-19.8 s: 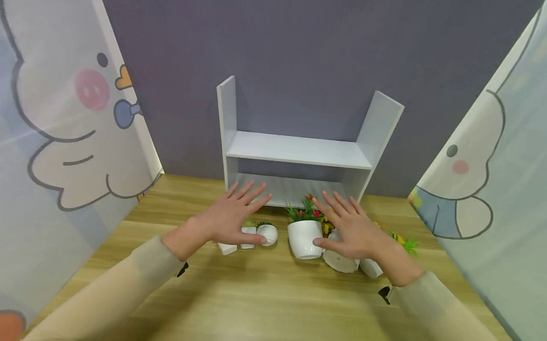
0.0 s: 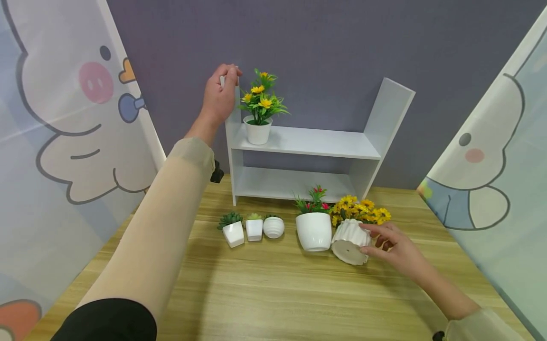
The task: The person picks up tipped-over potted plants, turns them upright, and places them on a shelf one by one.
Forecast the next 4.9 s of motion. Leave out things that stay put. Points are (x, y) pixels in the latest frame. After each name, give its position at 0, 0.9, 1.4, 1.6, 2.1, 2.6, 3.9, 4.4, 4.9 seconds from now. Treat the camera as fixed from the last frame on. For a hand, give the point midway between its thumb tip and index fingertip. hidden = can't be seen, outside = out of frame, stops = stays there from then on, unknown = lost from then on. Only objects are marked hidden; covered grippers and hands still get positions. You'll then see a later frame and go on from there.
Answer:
ribbed white pot of yellow sunflowers: (355, 231) (354, 231) (355, 231) (355, 231) (362, 226) (362, 223) (361, 217) (358, 215) (356, 215)

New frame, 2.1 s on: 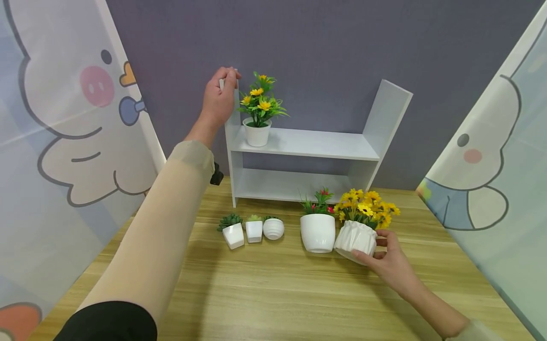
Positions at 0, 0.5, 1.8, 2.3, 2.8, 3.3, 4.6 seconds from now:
ribbed white pot of yellow sunflowers: (361, 226) (361, 224) (360, 218) stops
right hand: (370, 245) (370, 247) (366, 241) (362, 240) (362, 239) (352, 243) (353, 233)

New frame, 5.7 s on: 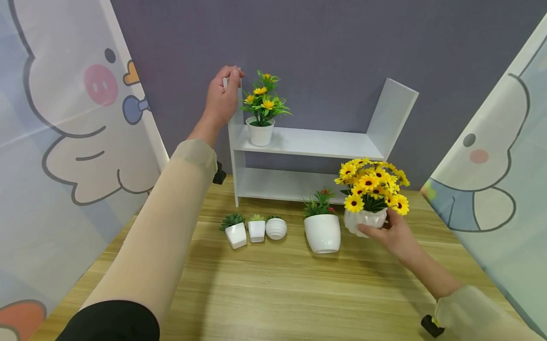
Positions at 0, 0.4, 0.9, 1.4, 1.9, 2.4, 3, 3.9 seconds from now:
ribbed white pot of yellow sunflowers: (368, 198) (370, 180) (355, 148) (338, 118) (326, 111) (318, 113) (315, 110) (314, 109)
right hand: (370, 219) (369, 204) (353, 175) (335, 144) (323, 132) (317, 132) stops

